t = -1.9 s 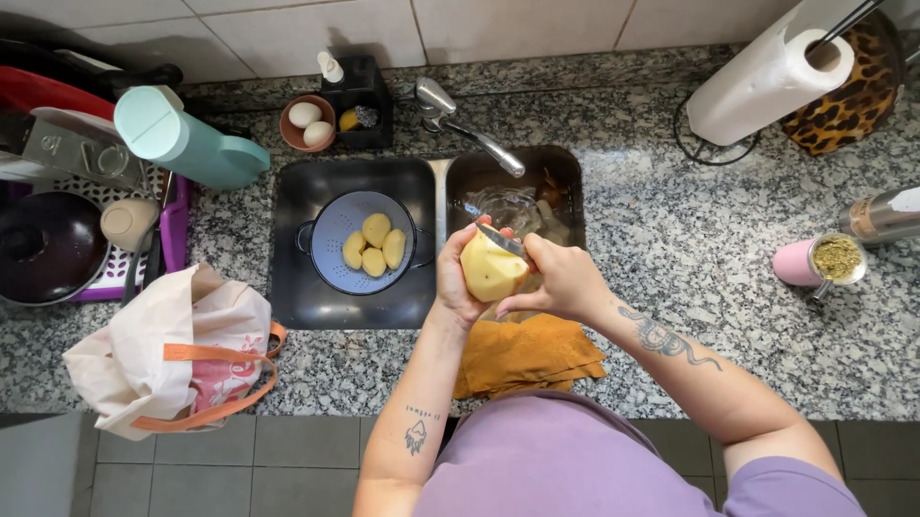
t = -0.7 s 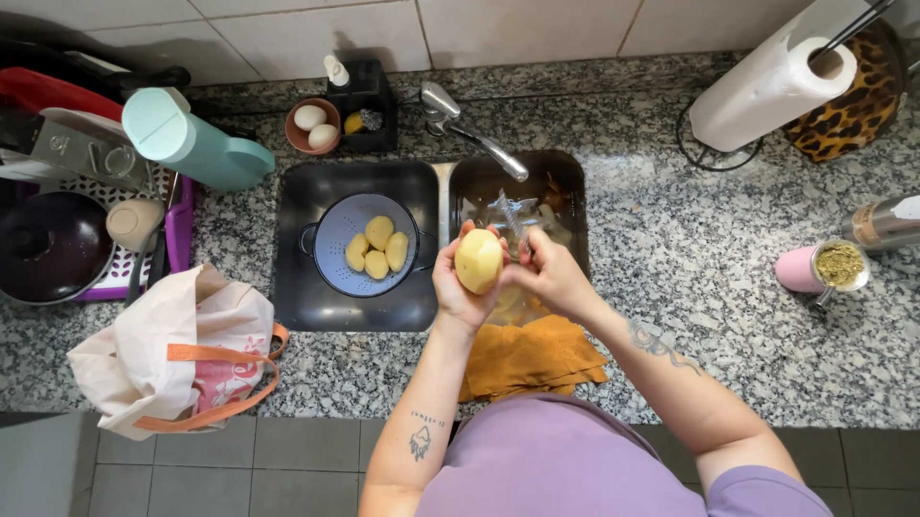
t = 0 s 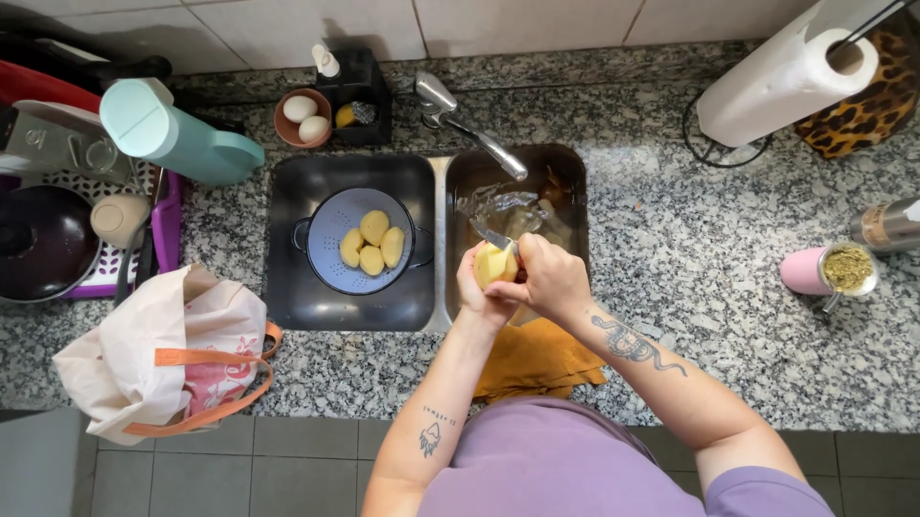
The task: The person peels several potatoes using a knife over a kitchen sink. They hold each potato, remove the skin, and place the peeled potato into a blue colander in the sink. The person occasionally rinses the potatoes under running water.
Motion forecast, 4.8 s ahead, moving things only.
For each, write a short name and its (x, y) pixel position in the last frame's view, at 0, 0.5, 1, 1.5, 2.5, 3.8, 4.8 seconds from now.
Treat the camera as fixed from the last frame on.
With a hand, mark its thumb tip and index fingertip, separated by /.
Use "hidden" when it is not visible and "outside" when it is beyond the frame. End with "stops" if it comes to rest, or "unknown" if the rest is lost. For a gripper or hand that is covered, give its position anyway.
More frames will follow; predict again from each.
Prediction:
large peeled potato: (494, 266) (497, 241) (509, 208) (514, 190) (519, 205) (516, 235) (514, 235)
white-handled knife: (520, 254) (512, 245) (528, 217) (538, 189) (525, 228) (553, 226) (594, 264)
left hand: (485, 241)/(502, 245) (475, 232)/(494, 232) (469, 155)/(459, 142) (447, 92)/(435, 76) (529, 157)/(515, 175) (530, 234)/(527, 205) (540, 263)/(525, 211)
right hand: (485, 288)/(529, 264) (500, 245)/(521, 251) (518, 205)/(511, 207) (513, 187)/(519, 187) (532, 167)/(515, 197) (540, 235)/(558, 237) (545, 248)/(540, 253)

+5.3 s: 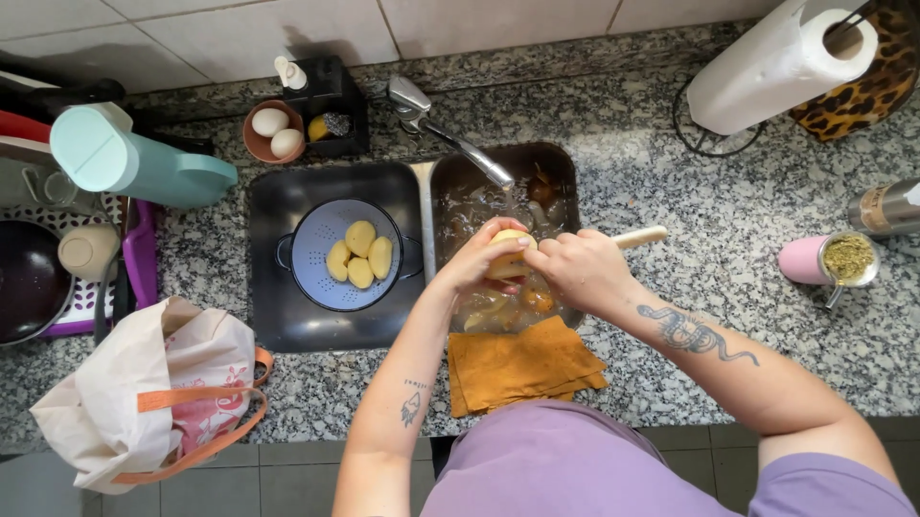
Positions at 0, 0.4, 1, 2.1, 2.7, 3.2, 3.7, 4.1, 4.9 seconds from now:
large peeled potato: (509, 251) (510, 241) (502, 240) (508, 210) (511, 215) (515, 226) (512, 233) (511, 214) (515, 205)
white-handled knife: (597, 246) (594, 259) (590, 250) (568, 264) (571, 234) (599, 229) (596, 230) (567, 246) (533, 261)
left hand: (527, 242)/(524, 227) (503, 230)/(503, 214) (499, 227)/(511, 200) (500, 188)/(497, 182) (492, 186)/(521, 183) (512, 199)/(529, 209) (514, 209)/(512, 216) (500, 192)/(519, 193) (548, 213)/(503, 168)
right hand: (546, 266)/(538, 261) (540, 256)/(536, 252) (533, 250)/(532, 249) (551, 211)/(541, 222) (549, 225)/(545, 217) (553, 230)/(546, 224) (546, 233)/(541, 238) (535, 225)/(529, 232) (536, 198)/(519, 221)

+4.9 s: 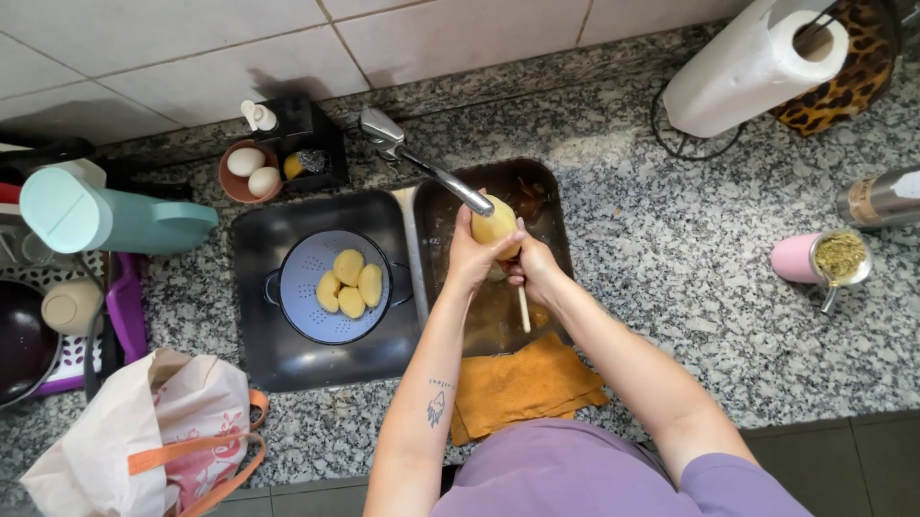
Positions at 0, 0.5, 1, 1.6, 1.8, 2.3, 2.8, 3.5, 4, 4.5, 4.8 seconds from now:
large peeled potato: (496, 227) (487, 244) (508, 281) (500, 270) (491, 258) (507, 287) (499, 275) (497, 257) (492, 233) (504, 262) (500, 262)
white-handled knife: (520, 281) (533, 234) (537, 260) (536, 273) (524, 286) (542, 261) (535, 266) (526, 269) (551, 277) (547, 247) (537, 259)
left hand: (528, 235)/(481, 191) (508, 259)/(474, 215) (520, 320)/(512, 252) (523, 301)/(503, 236) (511, 289)/(485, 224) (520, 322)/(516, 262) (513, 313)/(507, 264) (514, 283)/(489, 229) (508, 260)/(484, 215) (520, 306)/(508, 236) (516, 298)/(503, 235)
right hand: (518, 218)/(503, 242) (532, 218)/(519, 230) (496, 303)/(537, 269) (503, 266)/(531, 276) (490, 272)/(509, 289) (509, 322)/(540, 268) (504, 294)/(535, 273) (499, 256)/(514, 273) (541, 222)/(542, 267) (504, 285)/(539, 254) (502, 275)/(533, 261)

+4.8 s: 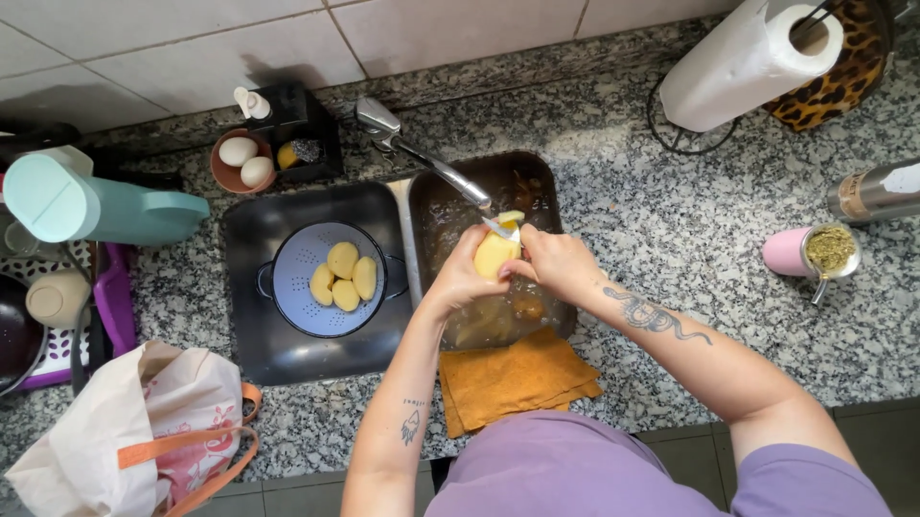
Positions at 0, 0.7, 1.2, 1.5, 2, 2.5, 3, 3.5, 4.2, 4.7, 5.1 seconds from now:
large peeled potato: (496, 254) (489, 223) (490, 226) (491, 243) (499, 248) (485, 231) (495, 233) (491, 234) (472, 223) (493, 211) (462, 257)
white-handled knife: (533, 251) (515, 256) (549, 254) (539, 246) (537, 255) (530, 258) (543, 234) (525, 249) (537, 258) (543, 253) (515, 239)
left hand: (511, 291)/(499, 228) (510, 258)/(479, 209) (468, 209)/(482, 207) (506, 265)/(488, 220) (514, 276)/(496, 227) (506, 254)/(474, 212) (515, 262)/(488, 217) (504, 260)/(482, 212) (496, 240)/(465, 201) (463, 200)/(489, 208) (477, 251)/(452, 231)
right hand: (498, 268)/(528, 253) (491, 243)/(509, 261) (540, 220)/(529, 248) (501, 263)/(533, 254) (499, 265)/(533, 258) (517, 222)/(531, 260) (494, 247)/(534, 241) (492, 243)/(522, 250) (526, 213)/(532, 253) (535, 235)/(526, 243) (507, 241)/(508, 229)

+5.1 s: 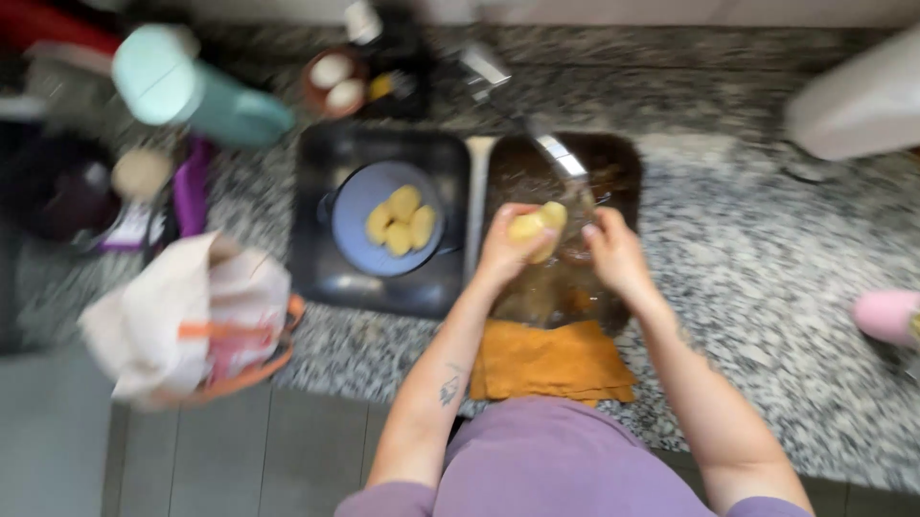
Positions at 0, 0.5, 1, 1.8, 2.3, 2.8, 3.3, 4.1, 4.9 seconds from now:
large peeled potato: (538, 231) (379, 222) (377, 236) stops
white-handled knife: (597, 228) (576, 188) (623, 209) (627, 239) (626, 286) (630, 281) (648, 262) (639, 264) (640, 254)
small brown potato: hidden hidden hidden (571, 228) (597, 282) (591, 274) (605, 258) (613, 266) (603, 245)
left hand: (556, 230)/(534, 203) (399, 228)/(371, 211) (575, 265)/(591, 252) (573, 228)/(577, 203) (601, 315)/(608, 258) (612, 304)/(593, 252) (609, 272)/(600, 230) (598, 273)/(600, 218) (594, 265)/(583, 209)
right hand: (589, 228)/(591, 216) (570, 202)/(574, 194) (620, 214)/(615, 204) (627, 233)/(615, 250) (595, 299)/(618, 296) (608, 288)/(627, 283) (588, 290)/(639, 276) (589, 327)/(641, 279) (590, 294)/(641, 260)

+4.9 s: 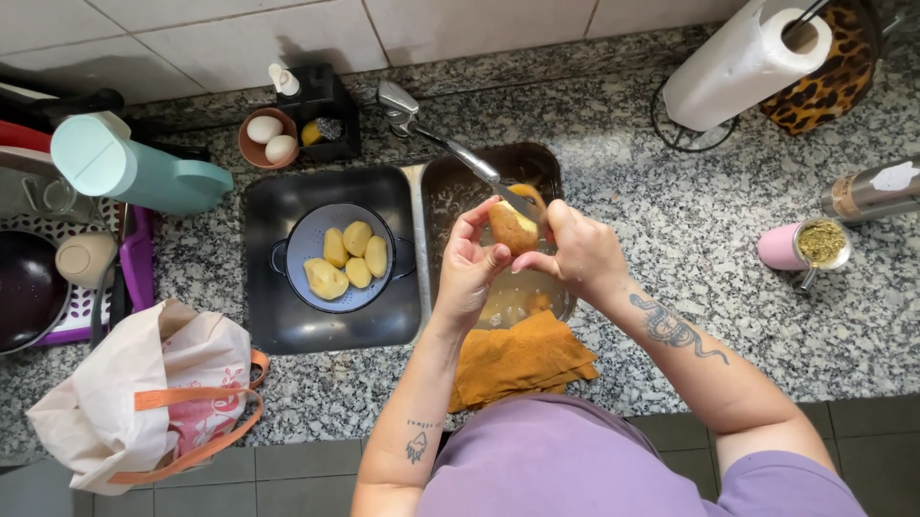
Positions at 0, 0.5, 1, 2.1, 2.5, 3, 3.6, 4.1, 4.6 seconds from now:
white-handled knife: (546, 228) (542, 234) (533, 238) (542, 227) (539, 235) (534, 228) (529, 229) (520, 244) (531, 223)
left hand: (508, 244)/(491, 201) (512, 248)/(490, 206) (510, 239)/(482, 209) (501, 250)/(487, 224) (515, 267)/(498, 204) (505, 261)/(477, 190) (503, 262)/(492, 204) (502, 245)/(478, 201) (501, 266)/(494, 211)
right hand: (513, 272)/(551, 235) (515, 268)/(549, 244) (516, 250)/(545, 243) (519, 233)/(538, 237) (512, 275)/(544, 249) (501, 267)/(529, 251) (500, 283)/(540, 249) (507, 257)/(534, 248) (497, 287)/(536, 237)

